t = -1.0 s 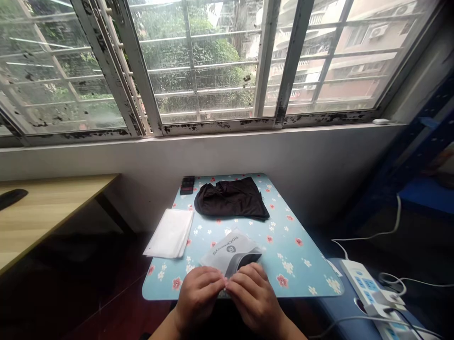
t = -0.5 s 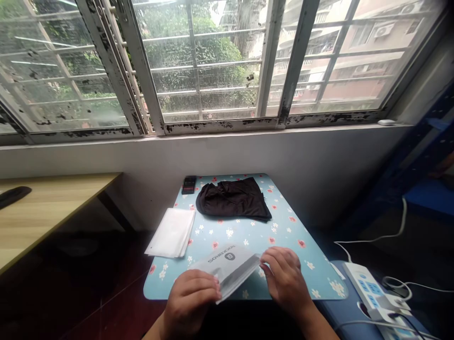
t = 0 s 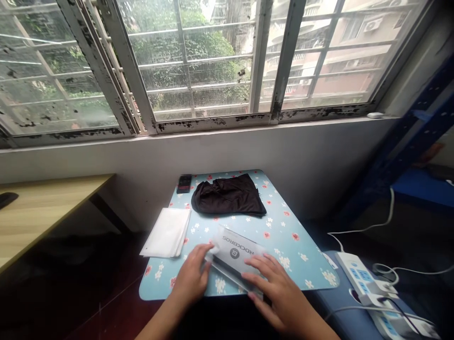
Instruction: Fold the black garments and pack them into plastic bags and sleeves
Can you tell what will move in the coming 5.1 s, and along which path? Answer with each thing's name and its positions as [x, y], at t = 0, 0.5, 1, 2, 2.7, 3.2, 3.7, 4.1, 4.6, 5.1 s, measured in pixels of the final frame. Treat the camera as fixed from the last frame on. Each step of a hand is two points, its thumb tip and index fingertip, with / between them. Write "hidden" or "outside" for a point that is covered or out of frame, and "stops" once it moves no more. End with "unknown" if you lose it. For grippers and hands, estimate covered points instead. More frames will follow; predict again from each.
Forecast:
frosted logo bag packed with a black garment: [238, 259] [286, 246] [281, 231] stops
black fabric balaclava: [229, 196] [229, 196] [230, 195] [229, 240] [231, 243] [235, 253] [237, 253] [239, 254] [218, 255] [222, 256]
left hand: [209, 261]/[216, 244] [208, 223]/[214, 215] [198, 214]/[200, 204] [182, 257]/[187, 253] [193, 224]/[194, 226] [186, 246]/[186, 242] [196, 226]/[203, 231] [224, 262]/[228, 245] [194, 217]/[199, 212] [206, 257]/[209, 242]
right hand: [255, 289]/[244, 275] [267, 248]/[267, 233] [268, 214]/[265, 210] [277, 259]/[273, 261] [261, 210]/[257, 212] [265, 233]/[269, 228] [258, 241]/[259, 231] [265, 250]/[265, 252] [183, 313]/[181, 298] [225, 281]/[229, 277]

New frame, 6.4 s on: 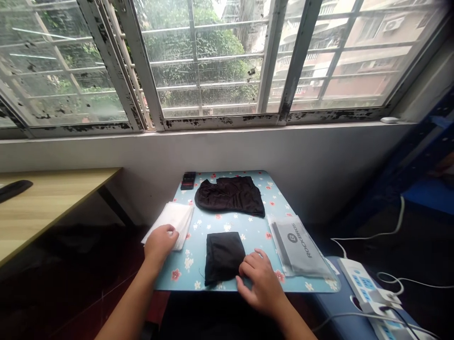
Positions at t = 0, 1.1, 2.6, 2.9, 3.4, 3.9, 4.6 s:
black fabric balaclava: [225, 257] [217, 276] [220, 264] [230, 270] [230, 270] [230, 275] [220, 272]
frosted plastic zip bag with logo: [171, 222] [221, 222] [221, 225] [225, 229] [230, 246] [229, 243] [218, 240]
left hand: [173, 231]/[173, 232] [213, 236]/[220, 230] [222, 243]/[229, 239] [223, 252]/[230, 253] [233, 260]/[240, 250] [235, 273]/[242, 249] [235, 266]/[242, 244]
right hand: [242, 277]/[243, 280] [229, 258]/[225, 255] [236, 239]/[234, 233] [248, 239]/[249, 227] [252, 266]/[250, 251] [252, 262]/[245, 251] [240, 283]/[224, 260]

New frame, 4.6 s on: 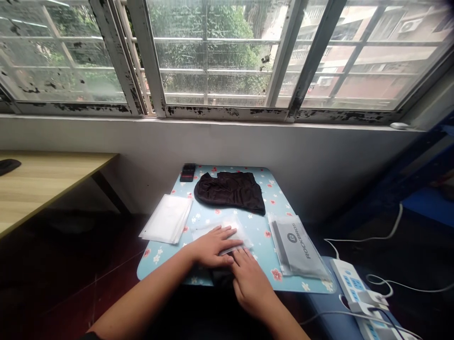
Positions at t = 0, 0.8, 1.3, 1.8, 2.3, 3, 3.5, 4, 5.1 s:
black fabric balaclava: [224, 274] [232, 268] [233, 259] [231, 243] [229, 243] [239, 247] [220, 278] [254, 274] hidden
frosted plastic zip bag with logo: [224, 240] [229, 240] [231, 240] [230, 233] [227, 234] [231, 239] [220, 257] [251, 261] [280, 209]
left hand: [234, 263]/[242, 241] [226, 236]/[229, 223] [231, 244]/[237, 229] [226, 240]/[234, 229] [206, 255]/[213, 253] [211, 257]/[219, 255] [185, 255]/[187, 254] [201, 240]/[200, 238] [202, 209]/[203, 207]
right hand: [237, 279]/[222, 255] [236, 304]/[230, 273] [220, 299]/[222, 265] [218, 269]/[221, 247] [228, 287]/[223, 260] [225, 260]/[213, 253] [260, 251]/[255, 249] [269, 270]/[260, 252] [268, 222]/[271, 208]

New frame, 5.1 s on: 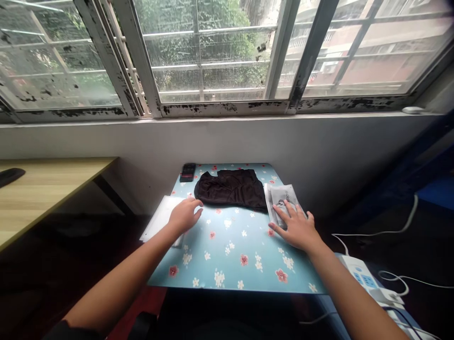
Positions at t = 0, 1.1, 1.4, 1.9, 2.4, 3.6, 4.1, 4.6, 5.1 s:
black fabric balaclava: [231, 189] [229, 206] [231, 239] [231, 239] [233, 256] [243, 254] [217, 253] [224, 253] [227, 255]
left hand: [201, 209]/[203, 208] [188, 225]/[193, 225] [179, 232]/[183, 231] [193, 215]/[193, 214] [176, 249]/[182, 240] [216, 259]/[224, 247] [199, 227]/[203, 221] [200, 260]/[211, 237] [216, 272]/[222, 245]
right hand: [271, 221]/[274, 206] [281, 237]/[281, 241] [277, 247]/[272, 247] [259, 200]/[256, 198] [291, 267]/[288, 260] [266, 238]/[271, 224] [197, 315]/[188, 286] [237, 274]/[237, 273] [235, 272]/[229, 246]

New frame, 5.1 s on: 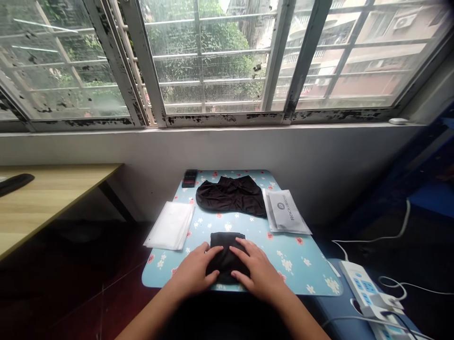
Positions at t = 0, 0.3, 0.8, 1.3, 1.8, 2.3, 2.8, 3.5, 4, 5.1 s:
black fabric balaclava: [228, 256] [225, 259] [225, 259] [225, 259] [234, 266] [235, 268] [226, 279] [229, 268] [231, 265] [235, 278]
frosted plastic zip bag with logo: [170, 225] [170, 225] [170, 221] [223, 209] [223, 221] [217, 216] [224, 223] [223, 225] [227, 222] [226, 243]
left hand: [217, 273]/[223, 247] [194, 236]/[194, 229] [178, 232]/[177, 234] [208, 220]/[209, 222] [208, 230]/[216, 225] [207, 226]/[215, 222] [216, 235]/[222, 227] [220, 238]/[227, 238] [224, 237]/[231, 233] [239, 236]/[245, 225]
right hand: [235, 273]/[229, 248] [235, 270]/[228, 248] [236, 270]/[230, 250] [237, 277]/[229, 255] [241, 254]/[242, 253] [232, 247]/[234, 238] [227, 252]/[229, 254] [229, 243]/[226, 242] [232, 236]/[234, 229] [231, 310]/[232, 265]

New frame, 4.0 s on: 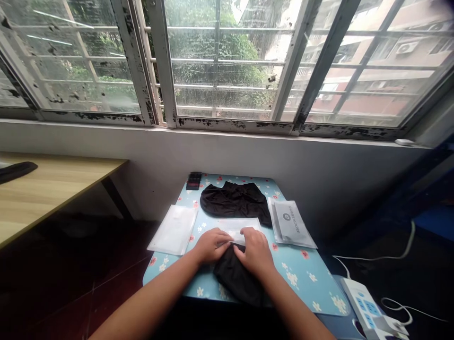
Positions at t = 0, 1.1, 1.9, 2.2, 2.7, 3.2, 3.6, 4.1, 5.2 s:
black fabric balaclava: [236, 275] [240, 289] [238, 270] [237, 263] [233, 254] [229, 246] [239, 249] [235, 260] hidden
frosted plastic zip bag with logo: [236, 230] [234, 253] [232, 249] [234, 247] [233, 237] [229, 238] [238, 246] [236, 255] [301, 263]
left hand: [229, 245]/[236, 242] [245, 246]/[251, 234] [245, 245]/[250, 239] [247, 249]/[252, 240] [244, 238]/[249, 236] [201, 258]/[215, 250] [218, 264]/[224, 264] [215, 272]/[225, 273] [215, 222]/[216, 223]
right hand: [237, 244]/[240, 238] [234, 323]/[236, 275] [228, 306]/[226, 270] [221, 291]/[225, 259] [215, 265]/[221, 241] [237, 279]/[238, 254] [227, 273]/[220, 265] [242, 272]/[238, 272] [308, 288]/[303, 262]

